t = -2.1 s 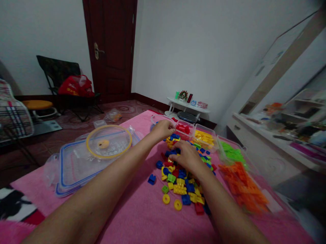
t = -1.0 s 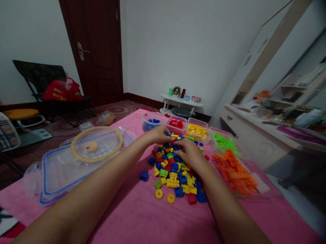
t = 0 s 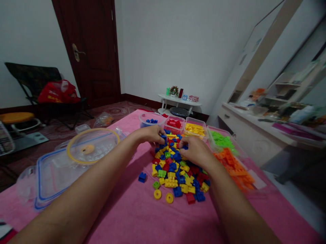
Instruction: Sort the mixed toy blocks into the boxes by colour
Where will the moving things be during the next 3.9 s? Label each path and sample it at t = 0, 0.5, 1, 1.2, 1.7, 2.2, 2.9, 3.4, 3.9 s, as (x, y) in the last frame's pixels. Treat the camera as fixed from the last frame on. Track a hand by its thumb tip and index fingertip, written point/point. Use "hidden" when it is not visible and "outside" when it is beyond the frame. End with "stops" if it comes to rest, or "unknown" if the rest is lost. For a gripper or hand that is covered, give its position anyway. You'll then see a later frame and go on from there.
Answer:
handful of blue blocks: (163, 138) (171, 138) hidden hidden hidden hidden hidden hidden hidden
handful of blue blocks: hidden hidden hidden hidden hidden hidden (185, 142) (176, 140) hidden
left hand: (164, 145)/(167, 143) (175, 131)/(177, 136) (165, 117)/(163, 117) (165, 123)/(165, 122) (171, 135)/(173, 134) (161, 146)/(169, 145) (175, 133)/(179, 137) (178, 131)/(184, 138) unknown
right hand: (184, 150)/(180, 150) (181, 136)/(179, 127) (161, 151)/(157, 147) (135, 186)/(135, 177) (177, 155)/(173, 152) (182, 149)/(179, 143) (184, 142)/(182, 139) (176, 139)/(173, 132) (190, 133)/(187, 130)

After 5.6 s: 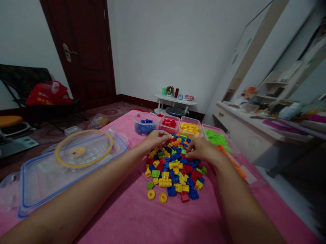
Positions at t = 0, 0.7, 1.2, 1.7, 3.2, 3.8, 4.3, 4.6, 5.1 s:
handful of red blocks: hidden (179, 138) (180, 140) (178, 140) (178, 147) (180, 145) (181, 144) (173, 143) (181, 122)
left hand: (173, 137)/(171, 140) (175, 133)/(174, 132) (173, 130)/(172, 129) (169, 130)/(170, 131) (174, 139)/(175, 131) (173, 139)/(173, 138) (173, 131)/(173, 134) (175, 133)/(175, 135) (154, 121)/(155, 119)
right hand: (188, 154)/(190, 153) (182, 131)/(175, 137) (181, 133)/(175, 136) (178, 135)/(173, 138) (172, 136)/(172, 137) (171, 136)/(172, 137) (176, 132)/(174, 139) (171, 134)/(169, 140) (180, 116)/(179, 116)

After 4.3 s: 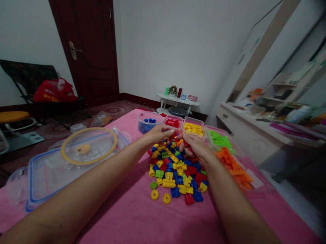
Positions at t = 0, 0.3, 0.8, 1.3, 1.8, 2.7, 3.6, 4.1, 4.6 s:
handful of red blocks: (186, 145) (178, 143) (186, 122) hidden hidden hidden hidden hidden hidden
handful of yellow blocks: hidden hidden hidden hidden hidden hidden (178, 137) (188, 134) hidden
left hand: (178, 131)/(178, 134) (180, 133)/(179, 135) (158, 121)/(160, 118) (158, 125)/(159, 122) (172, 146)/(175, 144) (160, 151)/(160, 150) (177, 138)/(181, 136) (175, 135)/(179, 129) (199, 183)/(203, 168)
right hand: (182, 133)/(178, 140) (177, 134)/(174, 141) (185, 116)/(184, 116) (172, 129)/(171, 127) (174, 139)/(174, 137) (180, 163)/(172, 154) (179, 130)/(176, 132) (186, 125)/(188, 126) (192, 126)/(195, 124)

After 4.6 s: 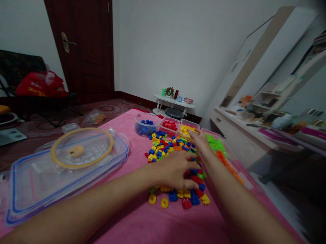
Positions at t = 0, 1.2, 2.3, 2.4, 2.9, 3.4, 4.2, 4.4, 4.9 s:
left hand: (197, 188)/(201, 172) (155, 138)/(156, 134) (148, 139)/(151, 135) (149, 137)/(152, 134) (153, 133)/(156, 137) (157, 136)/(159, 140) (167, 168)/(168, 155) (167, 161)/(167, 152) (171, 157)/(173, 152)
right hand: (189, 129)/(193, 128) (174, 137)/(170, 134) (159, 134)/(157, 136) (158, 134)/(157, 136) (172, 130)/(168, 139) (182, 147)/(181, 148) (175, 165)/(171, 150) (174, 159)/(172, 149) (183, 147)/(180, 144)

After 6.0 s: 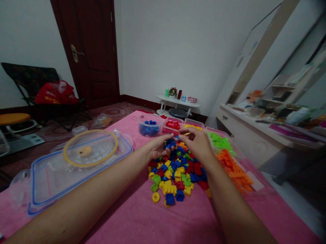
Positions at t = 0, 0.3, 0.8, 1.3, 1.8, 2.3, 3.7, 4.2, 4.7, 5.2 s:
handful of blue blocks: (170, 144) (165, 126) hidden hidden hidden hidden hidden hidden hidden hidden
small yellow block: hidden (137, 159) (137, 159) (147, 150) (154, 144) (160, 141) hidden hidden hidden hidden
left hand: (174, 135)/(177, 140) (171, 119)/(172, 122) (161, 122)/(161, 117) (139, 162)/(142, 159) (153, 145)/(159, 144) (162, 142)/(162, 140) (162, 126)/(165, 125) (163, 142)/(164, 139) (175, 139)/(175, 138) (178, 139)/(178, 140)
right hand: (180, 136)/(178, 133) (184, 133)/(182, 131) (184, 136)/(181, 134) (178, 140)/(174, 139) (173, 154)/(167, 152) (171, 156)/(167, 151) (197, 114)/(193, 115) (185, 141)/(185, 138) (185, 150)/(188, 150) (175, 156)/(178, 136)

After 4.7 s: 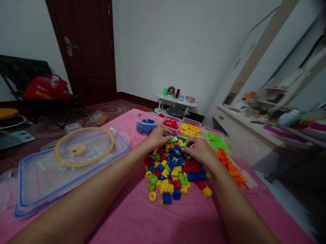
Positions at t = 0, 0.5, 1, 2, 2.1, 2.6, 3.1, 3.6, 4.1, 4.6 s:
small green block: hidden hidden hidden (182, 154) (181, 153) (200, 138) hidden hidden hidden hidden
small orange block: hidden hidden hidden hidden hidden hidden hidden (208, 140) (224, 155) (225, 174)
left hand: (172, 138)/(173, 136) (176, 137)/(176, 138) (182, 139)/(178, 139) (181, 158)/(182, 152) (180, 157)/(179, 153) (179, 148)/(179, 149) (173, 140)/(173, 140) stops
right hand: (182, 149)/(185, 148) (173, 155)/(176, 135) (175, 152)/(180, 143) (190, 148)/(188, 143) (182, 157)/(180, 150) (200, 140)/(201, 137) (187, 144)/(184, 140) (205, 143)/(207, 142) (225, 158)/(223, 148) (231, 175)/(226, 174)

